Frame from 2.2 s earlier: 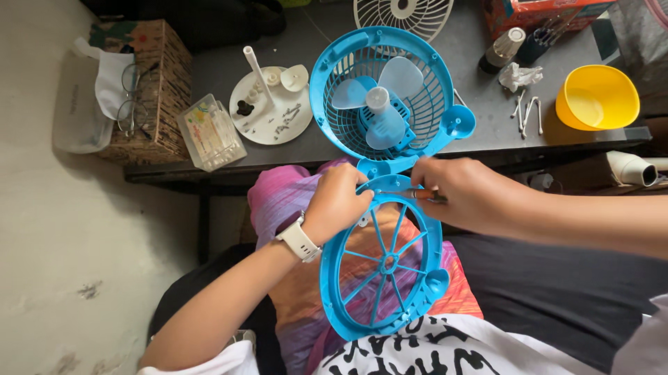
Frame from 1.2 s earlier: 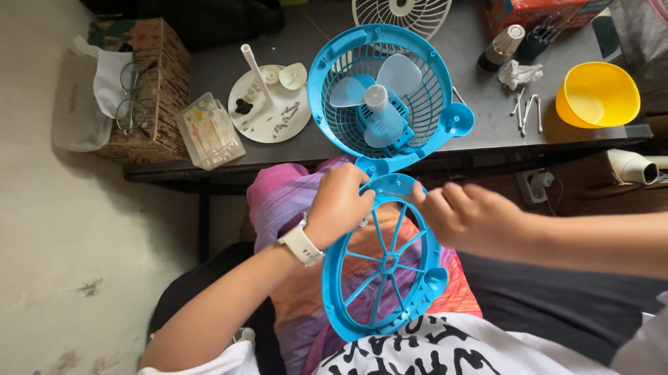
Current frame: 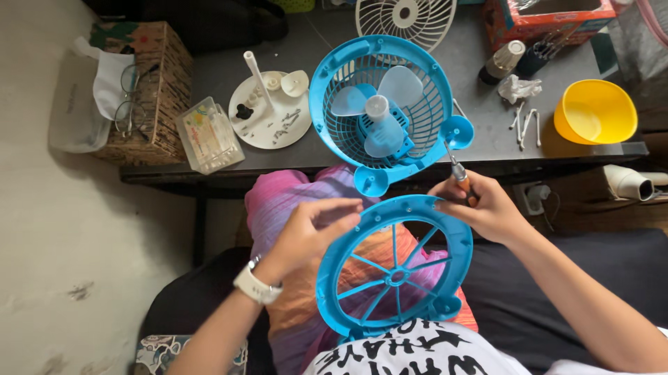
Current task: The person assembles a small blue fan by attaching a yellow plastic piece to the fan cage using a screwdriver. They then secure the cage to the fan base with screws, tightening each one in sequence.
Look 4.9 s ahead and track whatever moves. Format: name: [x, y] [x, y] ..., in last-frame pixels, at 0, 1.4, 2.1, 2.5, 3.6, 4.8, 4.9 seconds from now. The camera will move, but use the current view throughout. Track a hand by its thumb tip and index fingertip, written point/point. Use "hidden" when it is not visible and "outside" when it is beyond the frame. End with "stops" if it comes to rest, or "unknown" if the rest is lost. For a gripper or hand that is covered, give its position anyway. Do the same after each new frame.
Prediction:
blue spoked fan cover ring: [397, 276] [393, 250] [392, 248] [385, 253] [451, 267] [416, 266] [418, 266]
orange-handled screwdriver: [460, 175] [443, 163] [443, 157] [432, 159] [525, 156] [451, 160] [451, 160]
left hand: [356, 221]/[362, 204] [251, 120]/[252, 111] [298, 123]/[294, 117] [350, 208]/[349, 193] [367, 274]/[375, 263] [384, 212]/[383, 205] [384, 212]/[384, 205]
right hand: [438, 207]/[450, 200] [437, 194]/[425, 182] [439, 191]/[444, 179] [425, 192]/[432, 179] [511, 196]/[521, 184] [449, 198]/[459, 186] [449, 198]/[458, 185]

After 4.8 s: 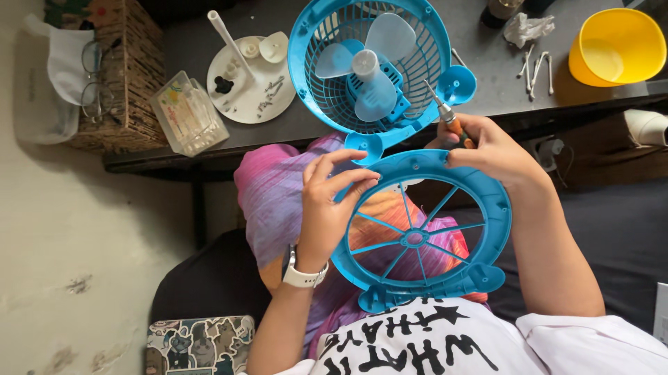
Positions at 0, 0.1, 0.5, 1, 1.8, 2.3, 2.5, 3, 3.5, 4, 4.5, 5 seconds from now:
blue spoked fan cover ring: [414, 237] [416, 237] [416, 235] [417, 237] [402, 241] [401, 246] stops
orange-handled screwdriver: [449, 117] [449, 117] [447, 117] [445, 116] [453, 144] [422, 181] [422, 180] [423, 185] [429, 186] [430, 176] [431, 203] [434, 219]
left hand: [375, 182]/[374, 175] [376, 182]/[375, 174] [375, 179]/[374, 172] [380, 189]/[376, 180] [371, 208]/[369, 195] [375, 211]/[369, 207] [377, 213]/[371, 207] [364, 207]/[357, 192] [379, 217]/[371, 199] [378, 210]/[369, 206] [379, 213]/[370, 198] [383, 213]/[373, 201]
right hand: [449, 161]/[459, 146] [448, 160]/[458, 145] [446, 159]/[453, 145] [443, 161]/[451, 141] [428, 177]/[423, 147] [384, 198]/[388, 190] [385, 200]/[388, 191] [386, 201]/[410, 203] [389, 206]/[420, 207] [391, 206]/[424, 201] [440, 214]/[446, 194] [446, 241]/[443, 219]

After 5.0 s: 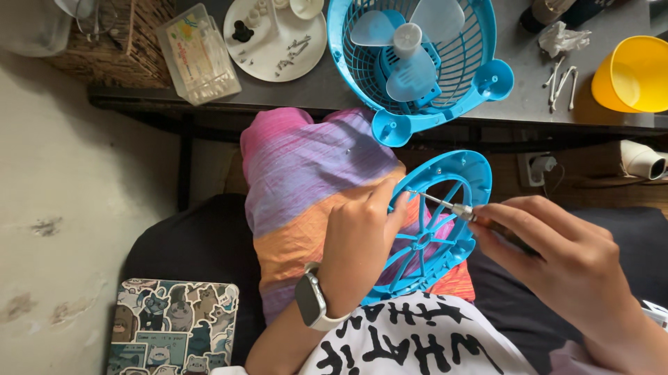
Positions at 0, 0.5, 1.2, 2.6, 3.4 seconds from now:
small metal screw: [411, 191] [414, 190] [423, 196] [422, 199] [413, 193]
left hand: [409, 198]/[399, 185] [416, 198]/[401, 190] [418, 203]/[408, 196] [407, 208]/[406, 199] [398, 202]/[394, 203]
right hand: [475, 236]/[478, 213] [480, 241]/[480, 211] [486, 251]/[493, 221] [494, 250]/[493, 219] [467, 235]/[469, 222]

